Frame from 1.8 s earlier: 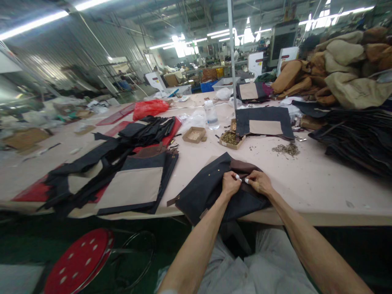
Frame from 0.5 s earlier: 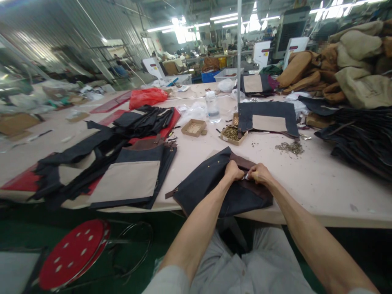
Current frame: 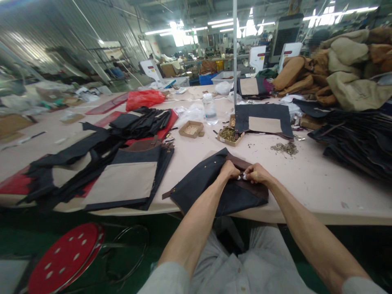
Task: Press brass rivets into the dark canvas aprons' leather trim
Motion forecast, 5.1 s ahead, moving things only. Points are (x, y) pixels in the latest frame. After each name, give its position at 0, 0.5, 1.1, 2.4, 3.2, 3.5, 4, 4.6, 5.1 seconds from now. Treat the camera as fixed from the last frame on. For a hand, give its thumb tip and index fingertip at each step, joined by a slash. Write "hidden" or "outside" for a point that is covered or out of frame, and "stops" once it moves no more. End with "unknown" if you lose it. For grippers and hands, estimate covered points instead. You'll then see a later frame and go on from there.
right hand: (245, 178)/(246, 176) (261, 148)/(259, 147) (255, 145)/(256, 145) (242, 180)/(242, 180) stops

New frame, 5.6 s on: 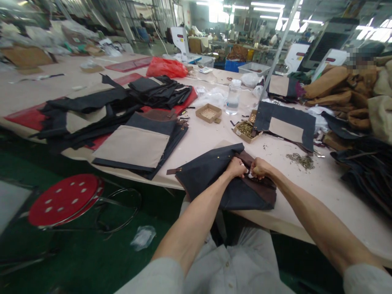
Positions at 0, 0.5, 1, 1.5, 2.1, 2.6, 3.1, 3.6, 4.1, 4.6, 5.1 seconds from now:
left hand: (246, 172)/(245, 172) (247, 172)/(245, 172) (247, 171)/(245, 170) (246, 169)/(242, 167) (245, 169)/(241, 167) (246, 169)/(242, 167) (245, 164)/(242, 164) (246, 163)/(240, 165) (229, 150)/(229, 161) (231, 151)/(231, 162) (239, 154)/(235, 162)

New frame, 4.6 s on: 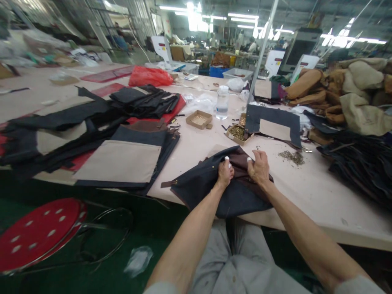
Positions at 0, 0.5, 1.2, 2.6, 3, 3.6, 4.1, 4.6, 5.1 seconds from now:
dark canvas apron with brown leather trim: (220, 183) (228, 182) (239, 183) (246, 181) (245, 185) (247, 186) (245, 186) (245, 186) (244, 183)
left hand: (228, 157)/(228, 167) (235, 158)/(232, 167) (249, 168)/(254, 160) (244, 166)/(241, 164) (238, 174)/(241, 168) (246, 187)/(256, 177) (241, 186)/(253, 173) (246, 164)/(248, 157) (245, 155)/(244, 153)
right hand: (248, 162)/(249, 153) (256, 185)/(250, 180) (278, 183)/(276, 174) (257, 194)/(256, 185) (255, 200)/(260, 176) (259, 201)/(255, 183) (262, 195)/(259, 178) (263, 180)/(263, 169) (270, 168)/(267, 164)

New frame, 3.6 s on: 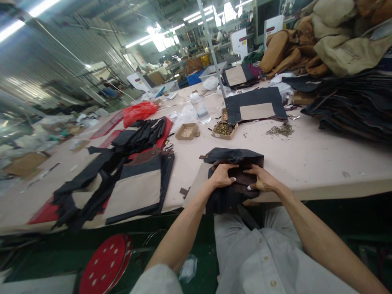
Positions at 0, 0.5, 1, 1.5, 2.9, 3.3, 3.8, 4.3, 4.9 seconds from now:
dark canvas apron with brown leather trim: (235, 178) (235, 179) (233, 179) (230, 177) (214, 185) (221, 156) (232, 167) (239, 173) (235, 171)
left hand: (233, 180)/(240, 167) (231, 180)/(238, 165) (226, 160)/(226, 153) (221, 152)/(221, 151) (178, 207)/(180, 207) (205, 195)/(206, 197) (260, 189)/(260, 184) (246, 182)/(246, 187) (241, 179)/(243, 166)
right hand: (251, 187)/(243, 172) (252, 181)/(245, 167) (250, 167)/(248, 156) (250, 155)/(248, 151) (228, 147)/(225, 140) (213, 116)/(208, 103) (222, 142)/(213, 139) (240, 155)/(232, 143) (263, 160)/(262, 157)

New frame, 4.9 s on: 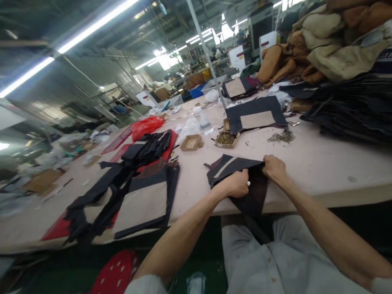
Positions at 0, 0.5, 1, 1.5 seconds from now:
left hand: (245, 188)/(247, 175) (249, 183)/(241, 159) (250, 180)/(250, 180) (244, 177)/(249, 171)
right hand: (267, 167)/(267, 164) (255, 184)/(252, 171) (258, 182)/(253, 174) (258, 180)/(251, 176)

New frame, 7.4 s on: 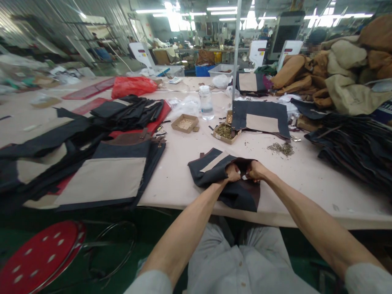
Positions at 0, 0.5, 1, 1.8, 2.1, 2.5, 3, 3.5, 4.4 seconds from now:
left hand: (238, 177)/(238, 173) (232, 174)/(232, 170) (231, 172)/(233, 169) (233, 174)/(235, 171) (235, 177)/(236, 172) (236, 176)/(236, 172) (238, 177)/(237, 174) (236, 172)/(235, 176) (234, 175)/(233, 176)

